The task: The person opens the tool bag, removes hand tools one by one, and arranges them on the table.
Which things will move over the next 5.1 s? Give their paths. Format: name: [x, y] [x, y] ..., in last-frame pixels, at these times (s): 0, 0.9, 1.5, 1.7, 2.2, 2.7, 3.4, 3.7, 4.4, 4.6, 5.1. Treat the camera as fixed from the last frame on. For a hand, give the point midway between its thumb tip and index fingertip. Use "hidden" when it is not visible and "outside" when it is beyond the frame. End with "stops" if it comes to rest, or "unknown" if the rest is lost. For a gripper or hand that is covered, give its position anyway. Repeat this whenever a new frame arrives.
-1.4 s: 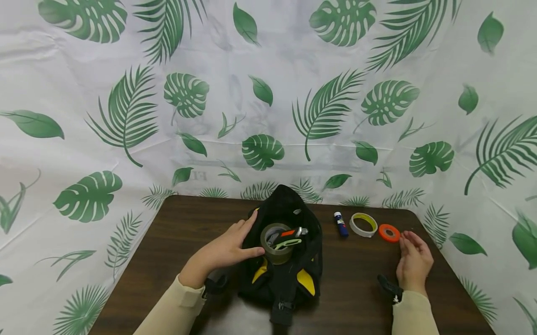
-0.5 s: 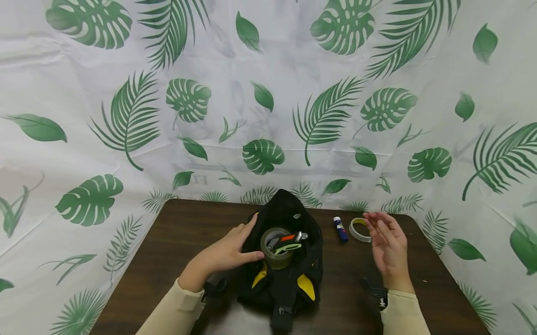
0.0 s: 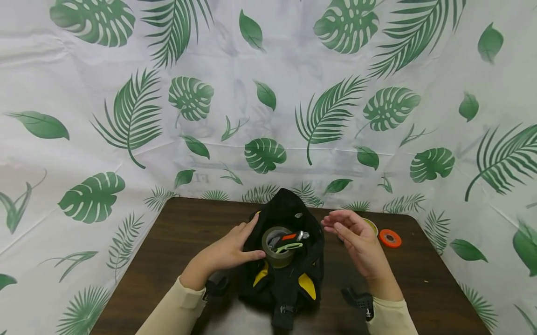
orange and black utility knife: [289, 237] [289, 237] [289, 237] [286, 239] [286, 240] [291, 229] [315, 218] [338, 224] [371, 261] [369, 265] [362, 269]
right hand: [336, 219] [293, 223] [294, 236] [295, 235] [293, 237] [295, 219] [332, 215] [361, 226] [389, 265] [388, 268] [372, 276]

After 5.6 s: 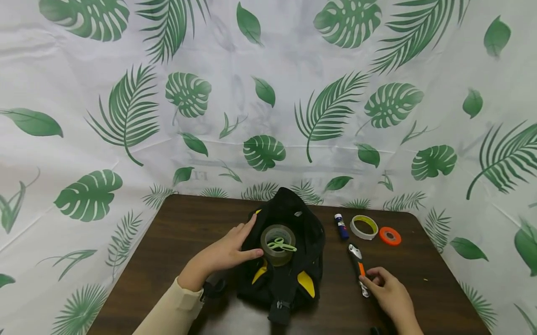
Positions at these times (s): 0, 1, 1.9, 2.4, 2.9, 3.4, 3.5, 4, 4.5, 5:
light green scissors: [281, 245] [281, 245] [281, 245] [281, 245] [281, 245] [276, 244] [277, 245] [275, 240] [296, 232] [338, 239]
right hand: [364, 276] [359, 260] [298, 231] [278, 229] [281, 243] [288, 243] [290, 243] [288, 227] [305, 200] [350, 203]

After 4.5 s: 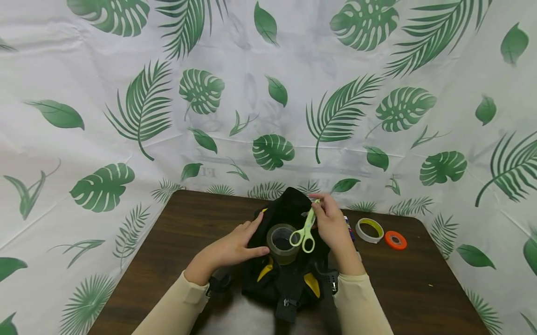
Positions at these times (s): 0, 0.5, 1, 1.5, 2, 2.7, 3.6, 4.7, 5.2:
light green scissors: [306, 231] [347, 239] [382, 254] [387, 275] [382, 273] stops
right hand: [314, 200] [359, 205] [384, 229] [384, 248] [381, 246] [380, 246] [369, 229] [288, 224] [281, 227]

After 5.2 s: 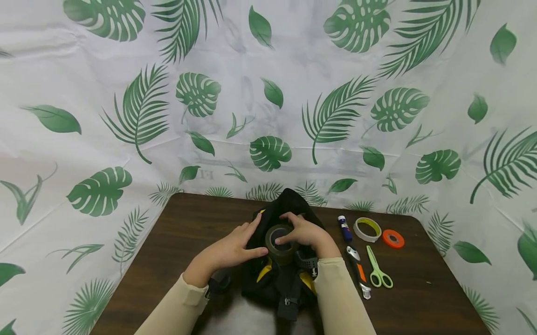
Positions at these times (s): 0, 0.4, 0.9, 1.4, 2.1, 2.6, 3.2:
wide roll of clear packing tape: [281, 242] [280, 242] [280, 242] [275, 242] [283, 223] [302, 219] [365, 229]
right hand: [280, 228] [279, 236] [282, 240] [279, 239] [286, 220] [306, 216] [371, 228]

